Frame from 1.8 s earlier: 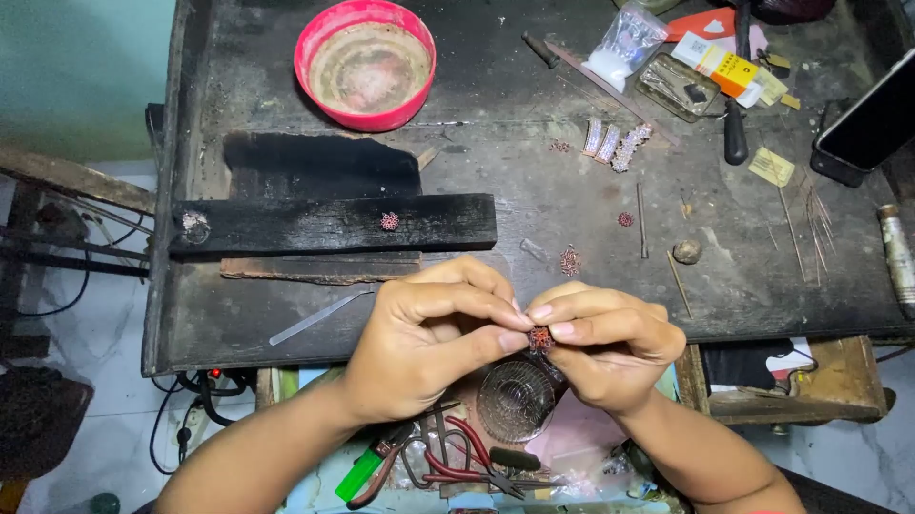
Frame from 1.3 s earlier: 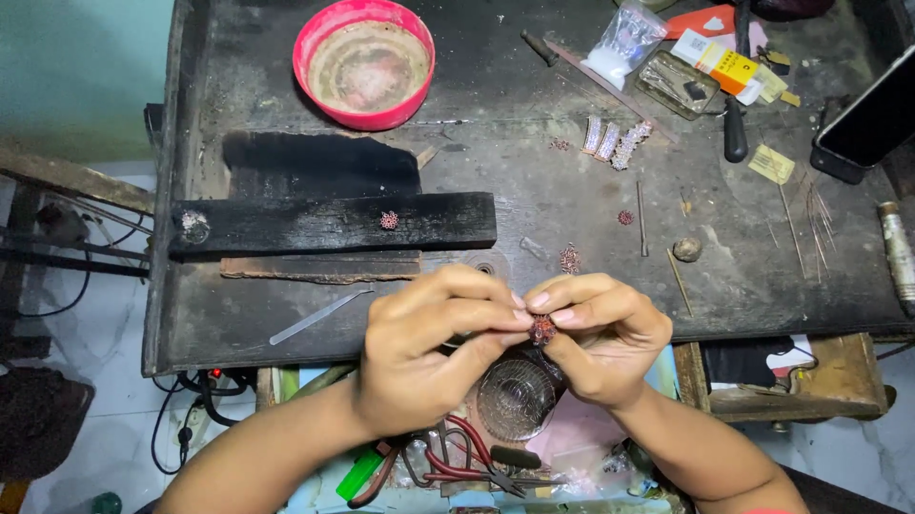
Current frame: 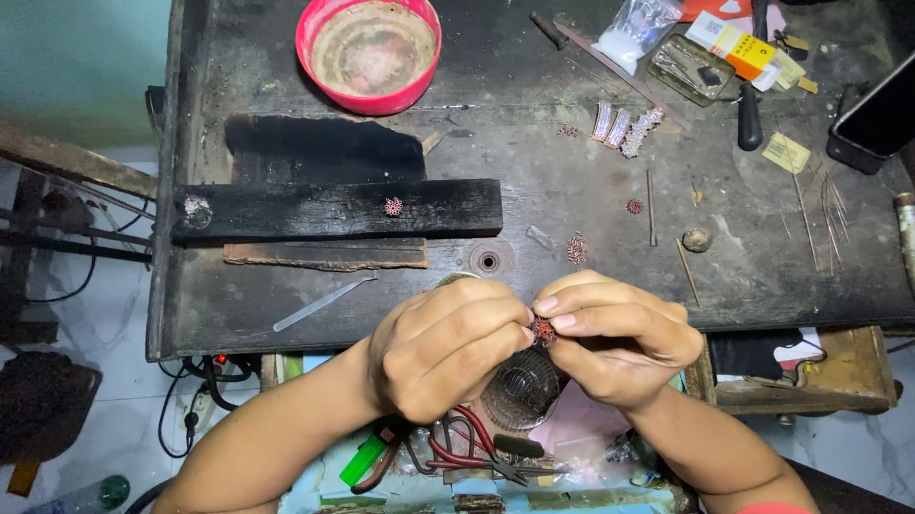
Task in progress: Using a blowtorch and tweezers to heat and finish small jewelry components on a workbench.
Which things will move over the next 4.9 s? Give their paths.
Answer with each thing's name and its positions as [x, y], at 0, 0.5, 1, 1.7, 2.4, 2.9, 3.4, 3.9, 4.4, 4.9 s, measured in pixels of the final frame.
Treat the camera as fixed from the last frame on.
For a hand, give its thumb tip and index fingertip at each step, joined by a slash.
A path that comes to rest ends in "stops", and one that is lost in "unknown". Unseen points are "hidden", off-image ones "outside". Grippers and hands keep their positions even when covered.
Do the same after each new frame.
left hand: [511, 349]/[523, 334] [514, 346]/[520, 328] [506, 348]/[520, 327] [510, 346]/[521, 328] [511, 344]/[527, 327] [517, 335]/[525, 317] [529, 327]/[530, 309] [531, 334]/[525, 319] [531, 335]/[524, 321] [531, 332]/[529, 311]
right hand: [536, 333]/[557, 329] [547, 336]/[560, 322] stops

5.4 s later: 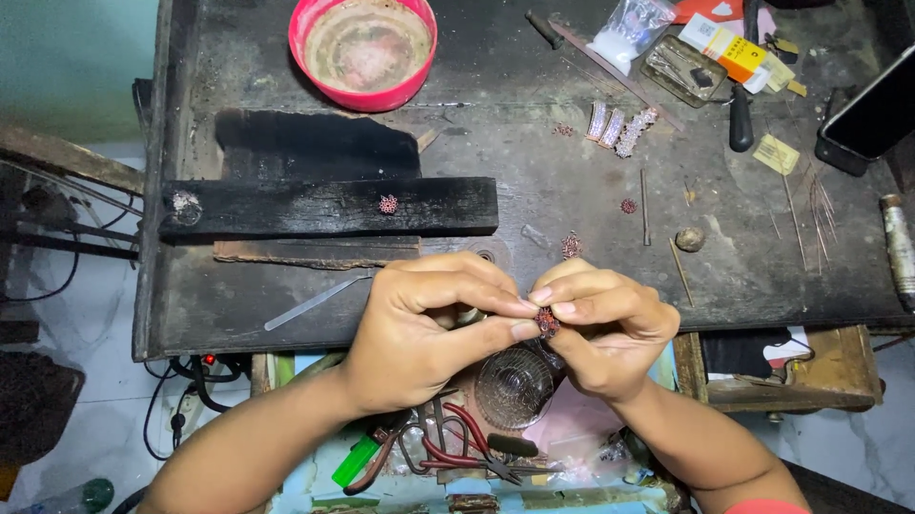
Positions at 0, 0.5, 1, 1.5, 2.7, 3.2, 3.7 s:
small copper-red flower-shaped jewelry piece: [546, 323] [548, 322] [557, 278] [555, 262] [575, 260] stops
left hand: [532, 332]/[530, 314] [533, 330]/[533, 312] [504, 269]/[509, 259] [501, 260]/[501, 250] [476, 338]/[445, 276] unknown
right hand: [543, 326]/[562, 316] [547, 326]/[560, 313] [559, 280]/[579, 272] [557, 263]/[570, 256] [573, 258]/[615, 255] [562, 262]/[596, 253] [569, 254]/[608, 244]

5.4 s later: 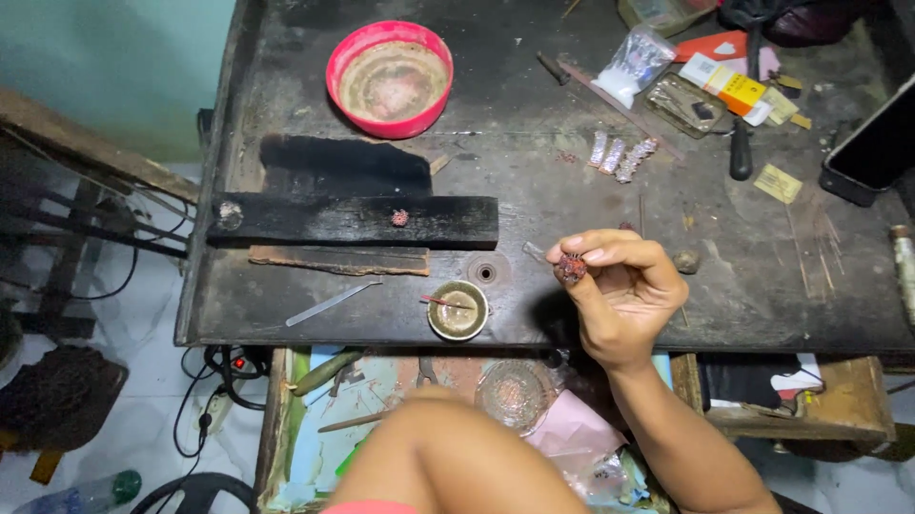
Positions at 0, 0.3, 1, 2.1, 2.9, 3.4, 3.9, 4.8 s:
small copper-red flower-shaped jewelry piece: [570, 268] [587, 272] [578, 272] [608, 286] [616, 289] [615, 286] [563, 312] [550, 313]
right hand: [559, 264]/[592, 264] [584, 273]/[605, 266] [572, 278]/[594, 266] [629, 308]/[600, 281] [640, 308]/[600, 283] [633, 308]/[602, 278] [566, 316]/[582, 304] [551, 325]/[566, 311]

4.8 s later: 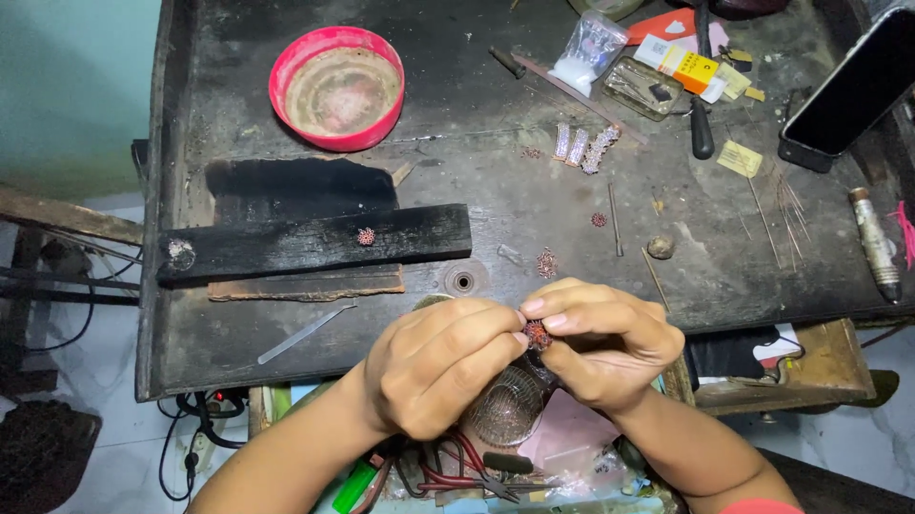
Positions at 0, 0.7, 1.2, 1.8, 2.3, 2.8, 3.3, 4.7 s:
small copper-red flower-shaped jewelry piece: [536, 334] [529, 331] [527, 328] [532, 315] [539, 299] [532, 296] [533, 297] [525, 323]
left hand: [494, 368]/[517, 336] [488, 360]/[510, 333] [491, 357]/[506, 333] [488, 343]/[492, 319] [411, 337]/[389, 296] [450, 362]/[408, 296] [450, 356]/[413, 299] [497, 357]/[506, 332]
right hand: [538, 343]/[551, 326] [531, 336]/[546, 324] [529, 334]/[544, 323] [536, 319]/[553, 305] [531, 299]/[558, 295] [528, 297]/[550, 290] [529, 300]/[551, 291] [528, 329]/[539, 318]

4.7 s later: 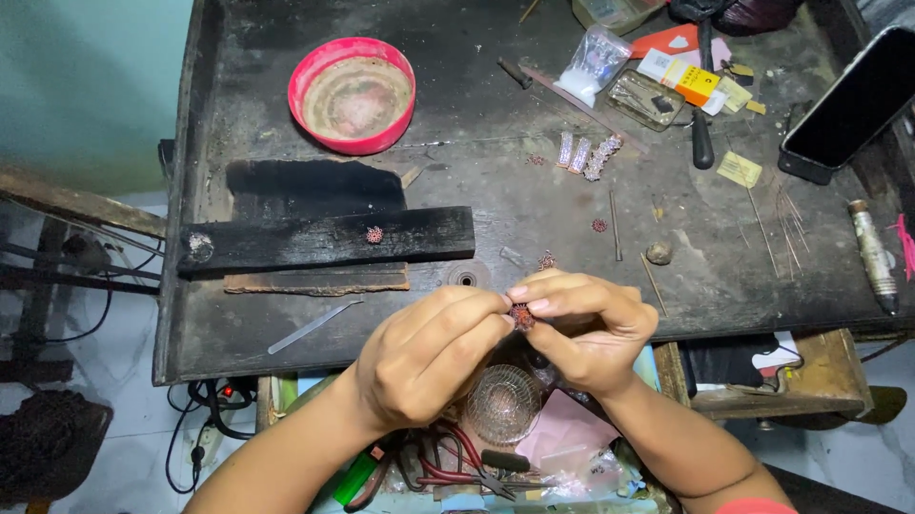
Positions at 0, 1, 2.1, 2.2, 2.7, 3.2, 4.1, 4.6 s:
small copper-red flower-shaped jewelry piece: [520, 316] [523, 308] [538, 293] [537, 292] [533, 288] [534, 280] [529, 267] [519, 305]
left hand: [492, 343]/[502, 321] [475, 331]/[485, 312] [443, 356]/[417, 305] [443, 357]/[417, 304] [442, 357]/[416, 302] [402, 333]/[409, 316] [392, 327]/[398, 325] [398, 323]/[405, 319]
right hand: [524, 322]/[535, 312] [528, 312]/[540, 304] [534, 291]/[560, 287] [534, 291]/[560, 288] [536, 291]/[554, 287] [538, 284]/[566, 273] [520, 270]/[547, 265] [518, 313]/[531, 295]

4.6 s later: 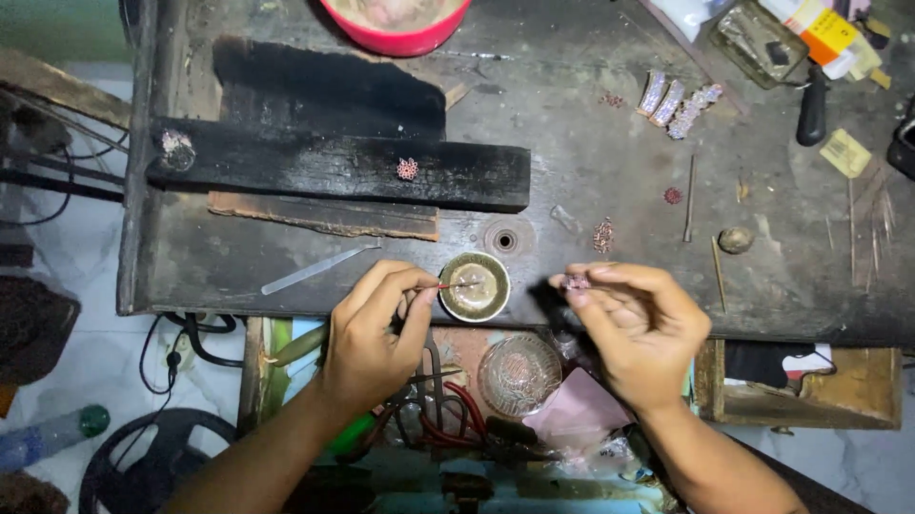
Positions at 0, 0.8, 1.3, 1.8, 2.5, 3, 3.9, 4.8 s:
small copper-red flower-shaped jewelry piece: [575, 284] [553, 284] [549, 286] [548, 287] [543, 285] [543, 287] [554, 293] [556, 304]
thin red-handled applicator stick: [455, 286] [466, 286] [467, 291] [471, 290] [471, 294] [471, 294] [472, 294] [516, 303]
left hand: [427, 285]/[438, 283] [444, 289]/[451, 288] [447, 292]/[454, 291] [452, 294]/[460, 293] [451, 295]/[458, 294] [449, 294]/[456, 294] [450, 292]/[457, 294] [481, 303]/[485, 291]
right hand: [572, 293]/[593, 275] [552, 301]/[570, 279] [547, 301]/[565, 277] [544, 301]/[560, 280] [542, 299]/[558, 279] [544, 301]/[558, 279] [557, 305]/[569, 286] [568, 312]/[566, 299]

